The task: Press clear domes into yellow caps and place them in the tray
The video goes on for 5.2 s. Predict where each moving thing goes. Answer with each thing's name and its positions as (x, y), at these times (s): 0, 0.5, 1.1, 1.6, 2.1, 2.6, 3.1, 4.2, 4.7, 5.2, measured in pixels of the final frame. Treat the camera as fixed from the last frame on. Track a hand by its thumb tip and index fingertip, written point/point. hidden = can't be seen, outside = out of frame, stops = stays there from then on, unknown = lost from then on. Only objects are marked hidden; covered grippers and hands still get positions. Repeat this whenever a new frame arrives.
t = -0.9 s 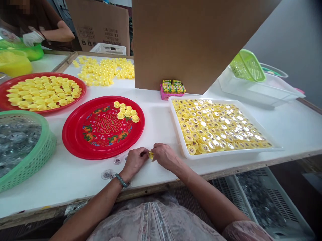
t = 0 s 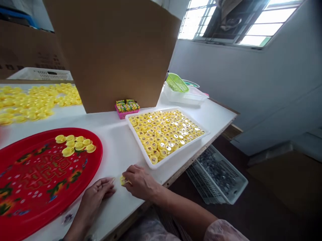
yellow cap: (123, 180) (173, 135) hidden hidden hidden hidden hidden hidden hidden hidden
clear dome with picture: (124, 179) (173, 134) hidden hidden hidden hidden hidden hidden hidden hidden
yellow cap: (91, 149) (91, 149) (91, 149) (91, 149) (91, 149) (91, 149) (91, 149) (91, 149) (109, 179) (111, 185)
clear dome with picture: hidden hidden hidden (76, 207) (94, 199) (97, 190) (98, 184) (113, 168) (118, 173) (116, 181)
left hand: (114, 181)/(113, 180) (115, 181)/(112, 180) (112, 178)/(110, 178) (61, 198)/(63, 196) (87, 201)/(90, 194) (95, 190)/(96, 186) (96, 184)/(98, 186) (91, 150)/(91, 147) (108, 182)/(109, 178) (108, 191)/(110, 182)
right hand: (124, 185)/(123, 181) (172, 137)/(171, 134) (166, 139)/(164, 136) (87, 208)/(78, 214) (97, 200)/(93, 204) (100, 187)/(100, 187) (103, 180)/(102, 181) (110, 173)/(109, 167) (117, 179)/(116, 171) (116, 186)/(109, 180)

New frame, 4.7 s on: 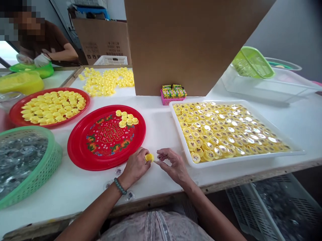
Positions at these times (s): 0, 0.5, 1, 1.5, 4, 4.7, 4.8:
yellow cap: (149, 157) (149, 162) (149, 162) (150, 162) (222, 128) hidden hidden
clear dome with picture: (159, 157) (155, 162) (149, 161) (150, 161) (224, 128) hidden hidden
left hand: (149, 160)/(150, 157) (148, 167)/(150, 160) (145, 164)/(149, 161) (146, 161)/(151, 159) unknown
right hand: (158, 162)/(158, 153) (155, 166)/(150, 158) (152, 163)/(148, 164) (153, 163)/(149, 162) (222, 130)/(219, 131) (135, 187)/(134, 188) (136, 187)/(134, 187)

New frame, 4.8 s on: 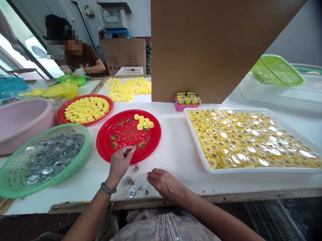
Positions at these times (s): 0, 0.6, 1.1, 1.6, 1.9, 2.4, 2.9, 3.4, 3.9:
yellow cap: (140, 127) (141, 126) (163, 159) (169, 163) (170, 162) (172, 165) (167, 160) (164, 164) (165, 169)
clear dome with picture: hidden (172, 170) (181, 165) (180, 167) (174, 165) (178, 171) (180, 174) (180, 170) (176, 173)
left hand: (134, 150)/(134, 148) (142, 127)/(140, 121) (169, 160)/(165, 155) (171, 166)/(173, 162) (173, 164)/(170, 169) (176, 169)/(171, 171) (171, 165)/(174, 163) (169, 168)/(168, 162) (162, 171)/(166, 167)
right hand: (153, 184)/(151, 184) (171, 171)/(171, 172) (180, 167)/(181, 165) (181, 168)/(181, 164) (176, 170)/(172, 160) (176, 174)/(172, 167) (179, 177)/(177, 171) (177, 173)/(178, 166) (173, 176)/(174, 169)

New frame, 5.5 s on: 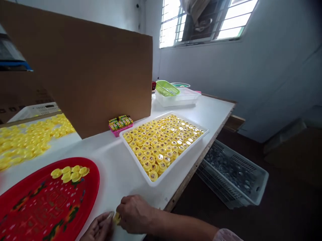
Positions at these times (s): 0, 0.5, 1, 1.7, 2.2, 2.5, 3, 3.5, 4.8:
yellow cap: (117, 218) (162, 135) (161, 138) hidden hidden hidden hidden hidden hidden
clear dome with picture: (118, 216) (162, 134) (161, 137) hidden hidden hidden hidden hidden hidden
clear dome with picture: hidden hidden hidden outside outside outside outside outside (92, 222)
right hand: (121, 225)/(122, 217) (162, 138)/(163, 136) (160, 138)/(160, 138) outside outside outside outside outside (97, 227)/(90, 222)

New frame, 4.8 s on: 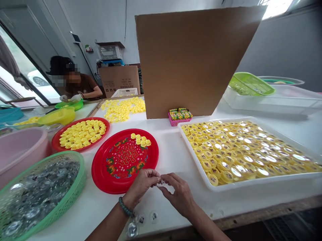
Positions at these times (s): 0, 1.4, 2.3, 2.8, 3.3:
yellow cap: (138, 141) (149, 162) (165, 186) (166, 188) (167, 189)
clear dome with picture: (160, 181) (170, 177) (169, 185) (168, 187) (168, 188)
left hand: (162, 179)/(163, 181) (153, 162)/(152, 160) (160, 184)/(164, 182) (161, 185)/(165, 182) (164, 188)/(168, 185)
right hand: (162, 186)/(159, 180) (168, 182)/(167, 176) (170, 191)/(166, 182) (169, 191)/(167, 185) (170, 192)/(167, 187)

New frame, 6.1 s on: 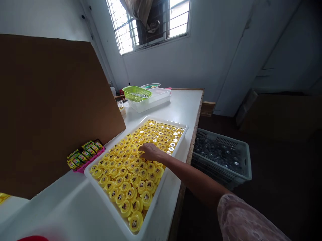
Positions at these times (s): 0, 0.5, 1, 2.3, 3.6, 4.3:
right hand: (141, 155)/(139, 151) (145, 154)/(140, 152) (137, 169)/(131, 167) outside outside outside

